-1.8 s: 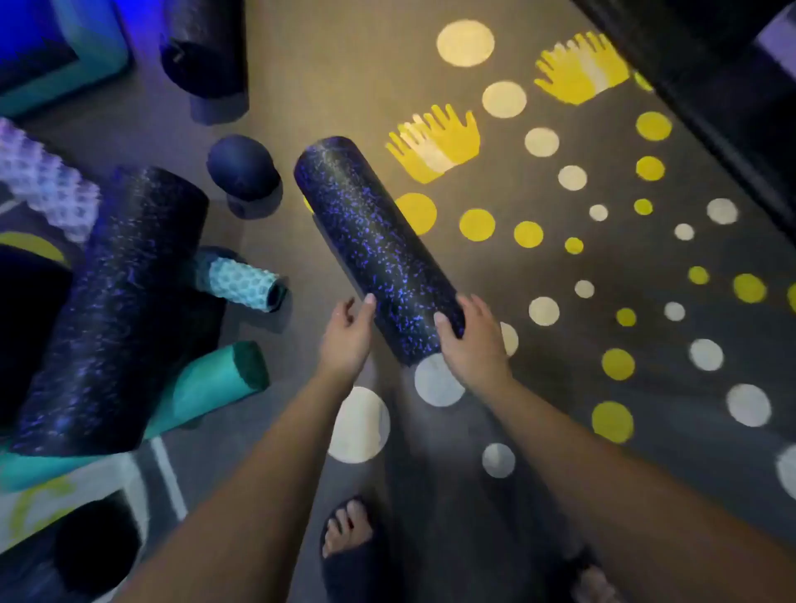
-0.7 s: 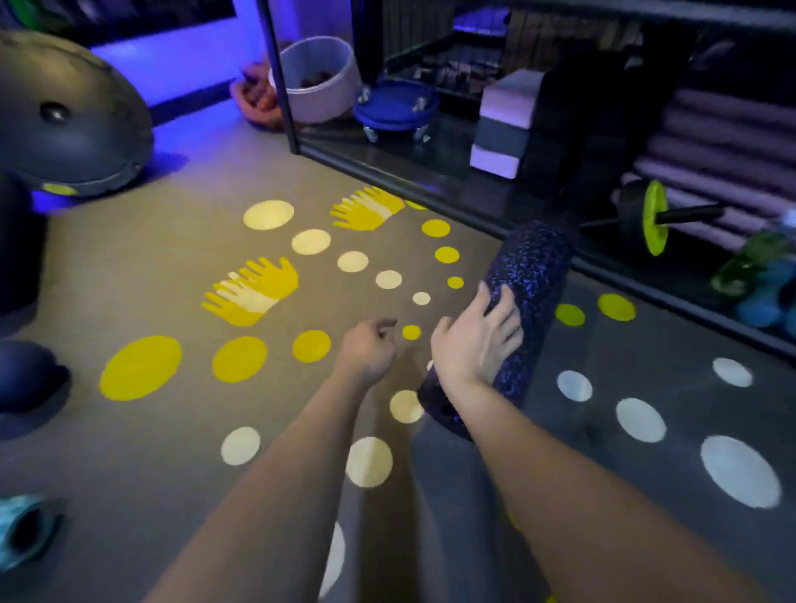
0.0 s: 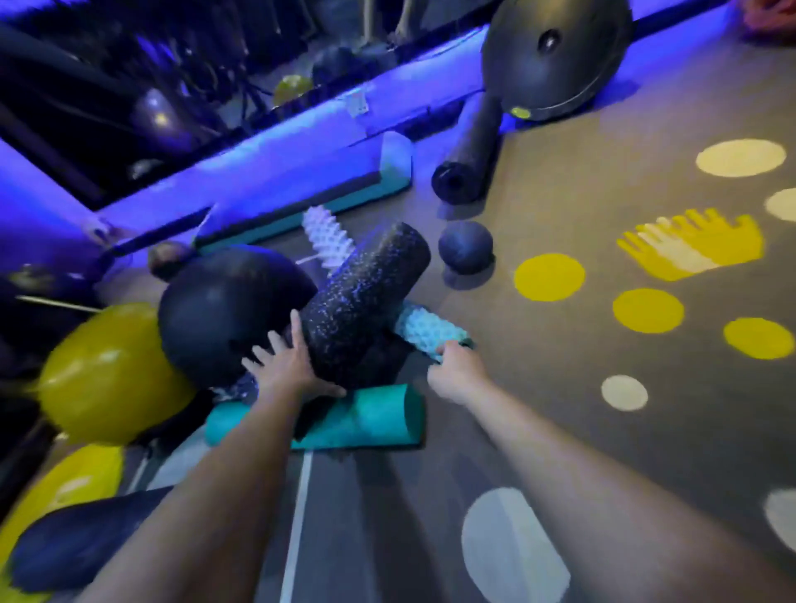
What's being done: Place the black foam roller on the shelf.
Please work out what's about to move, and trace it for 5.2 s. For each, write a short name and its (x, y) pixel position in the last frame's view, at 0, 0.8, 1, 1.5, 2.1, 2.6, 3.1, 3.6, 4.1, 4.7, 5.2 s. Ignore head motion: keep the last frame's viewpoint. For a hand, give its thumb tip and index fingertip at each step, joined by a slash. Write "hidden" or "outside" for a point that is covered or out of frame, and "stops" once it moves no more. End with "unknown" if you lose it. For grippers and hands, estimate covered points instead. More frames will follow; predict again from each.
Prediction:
black foam roller with blue speckles: (348, 305) outside outside outside outside outside stops
black foam roller with blue speckles: (93, 537) (93, 537) (93, 537) (93, 537) (93, 537) (93, 537) (93, 537) (93, 537) (27, 554) (104, 516) (192, 489)
left hand: (351, 387)/(288, 308) outside outside outside outside (524, 329)/(529, 308) (285, 461)/(283, 438) (253, 416)/(246, 372) (79, 586)/(56, 580) (164, 593)/(158, 510) (279, 550)/(251, 477)
right hand: (436, 367)/(444, 353) outside outside outside outside (698, 282)/(685, 270) (389, 429)/(376, 402) (319, 447)/(311, 416) (150, 571)/(170, 469) (224, 548)/(232, 439) (313, 525)/(338, 420)

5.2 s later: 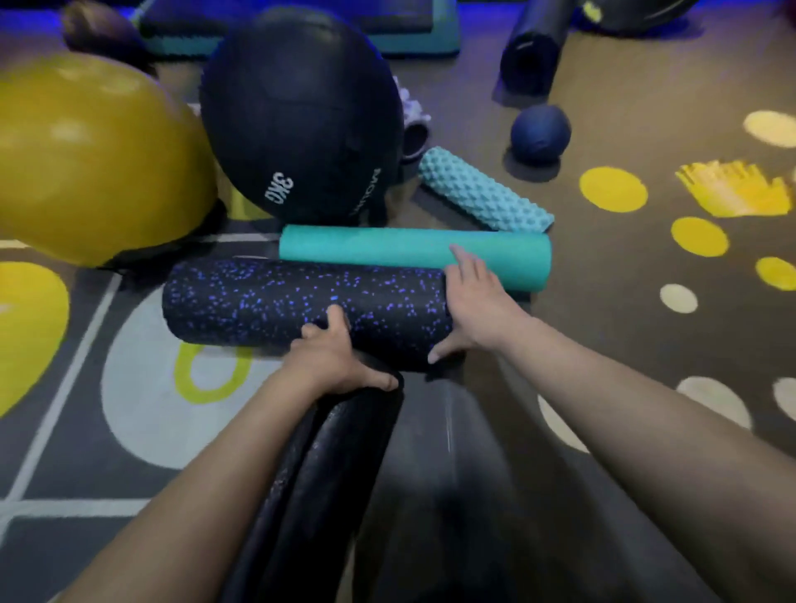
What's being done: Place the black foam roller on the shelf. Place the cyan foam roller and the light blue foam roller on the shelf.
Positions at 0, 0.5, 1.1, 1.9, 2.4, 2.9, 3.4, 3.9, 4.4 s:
black foam roller with blue speckles: (311, 307) (527, 307) hidden outside outside outside outside hidden hidden
plain black foam roller: (323, 491) outside hidden hidden hidden hidden outside hidden hidden
left hand: (399, 385)/(336, 316) (618, 478)/(561, 363) unknown
right hand: (429, 367)/(450, 270) (659, 370)/(653, 245) outside outside outside outside outside outside (545, 196)/(546, 188)

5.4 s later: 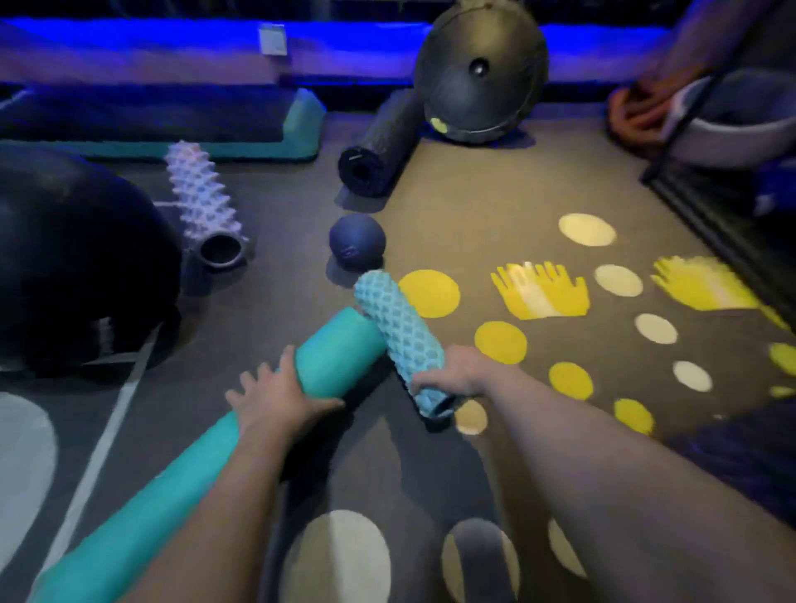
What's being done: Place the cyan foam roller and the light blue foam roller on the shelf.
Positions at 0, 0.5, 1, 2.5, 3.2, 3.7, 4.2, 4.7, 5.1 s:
smooth cyan foam roller: (218, 454) (546, 399) (583, 363) hidden hidden hidden hidden hidden hidden
light blue textured foam roller: (404, 342) (656, 380) (671, 394) hidden hidden hidden hidden hidden hidden
white knobby foam roller: (205, 205) (205, 205) (205, 205) (205, 205) (194, 203) (207, 208) (256, 195) (268, 92) (316, 68)
left hand: (346, 404)/(288, 349) (527, 442)/(481, 369) (521, 414)/(489, 360) (43, 214)/(40, 176) (105, 144)/(92, 141) (171, 150)/(144, 141) (270, 173)/(250, 201) (291, 96)/(259, 111) (337, 103)/(293, 100)
right hand: (416, 391)/(429, 381) (628, 391)/(648, 389) (656, 401)/(663, 402) (196, 222)/(210, 212) (187, 185)/(197, 187) (196, 193)/(226, 189) (284, 179)/(291, 204) (304, 122)/(302, 135) (350, 149)/(352, 157)

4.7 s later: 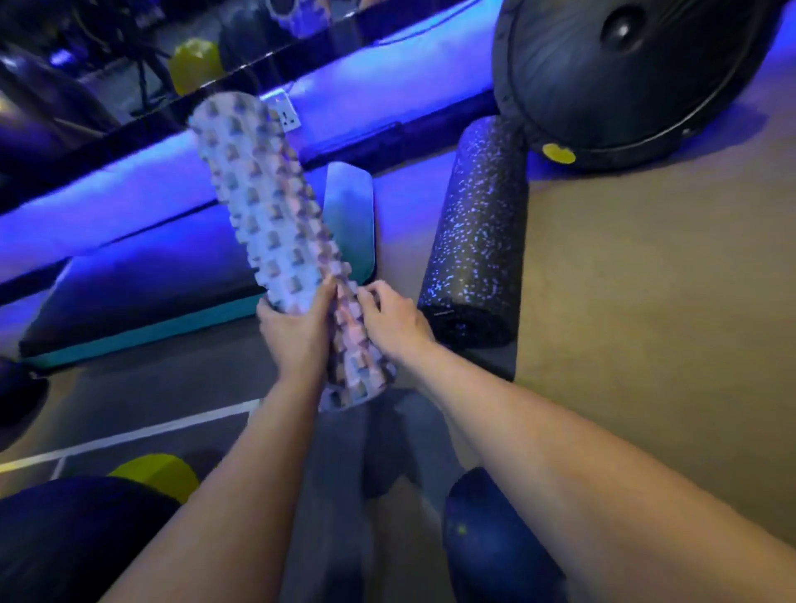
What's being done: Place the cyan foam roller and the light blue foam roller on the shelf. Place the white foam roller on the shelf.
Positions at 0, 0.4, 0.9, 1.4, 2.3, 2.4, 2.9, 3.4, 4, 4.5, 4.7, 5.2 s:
white knobby foam roller: (292, 249) (357, 194) outside hidden hidden hidden hidden hidden hidden hidden hidden hidden
small dark blue ball: (504, 541) (504, 541) (504, 541) (504, 541) (504, 541) (504, 541) (504, 541) (504, 541) (558, 514) outside outside outside
black foam roller with blue speckles: (476, 234) (476, 234) (476, 234) (476, 234) (476, 234) (476, 234) (476, 234) (476, 234) (476, 234) (476, 234) (476, 234) (507, 248)
left hand: (327, 276)/(286, 293) (416, 263)/(332, 269) outside/(745, 261) unknown
right hand: (361, 289)/(364, 300) (458, 327)/(462, 328) (720, 533)/outside unknown

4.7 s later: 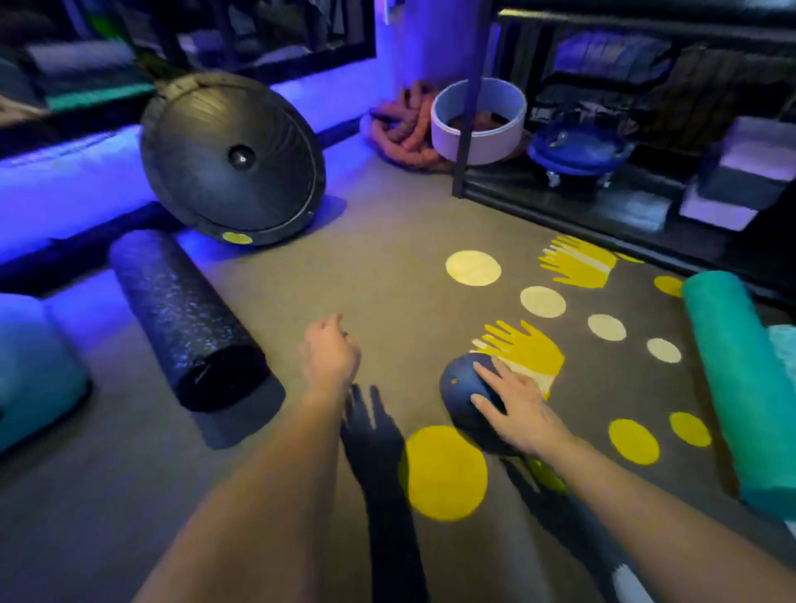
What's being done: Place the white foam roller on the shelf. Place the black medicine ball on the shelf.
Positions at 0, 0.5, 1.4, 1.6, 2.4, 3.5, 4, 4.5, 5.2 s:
black foam roller with blue speckles: (187, 320) (233, 303) (497, 274) (611, 265) outside hidden hidden hidden hidden
large black 3 kg medicine ball: hidden hidden hidden hidden hidden outside outside outside (134, 478)
left hand: (346, 338)/(337, 318) (302, 353)/(290, 342) (473, 260)/(443, 256) (619, 225)/(567, 196) outside (247, 370)/(267, 364) unknown
right hand: (474, 400)/(478, 367) (374, 367)/(382, 352) (509, 265)/(524, 266) (669, 246)/(647, 264) outside (371, 367)/(362, 352) outside (63, 429)/(103, 421) (178, 351)/(190, 349)

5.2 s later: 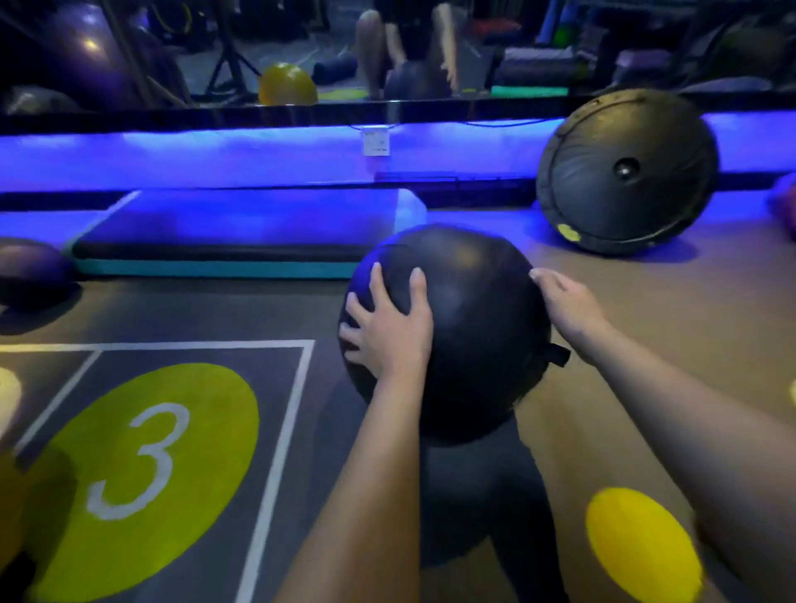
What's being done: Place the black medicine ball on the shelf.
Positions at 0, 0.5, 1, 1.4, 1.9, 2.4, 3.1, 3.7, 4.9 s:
large black 3 kg medicine ball: (448, 329) (674, 326) (766, 346) stops
small black and brown medicine ball: (31, 274) (31, 274) (31, 274) (31, 274) (31, 274) (31, 274) (30, 277) (43, 214) outside
left hand: (420, 276)/(381, 269) (625, 370)/(637, 311) (465, 343)/(470, 326) (126, 279)/(108, 296) outside outside outside/(1, 265) (44, 138)/(50, 170) outside
right hand: (532, 274)/(528, 279) (754, 309)/(776, 275) (555, 323)/(566, 293) (270, 340)/(287, 317) outside (7, 133)/(24, 153) (4, 230)/(53, 253) (43, 143)/(73, 192) outside

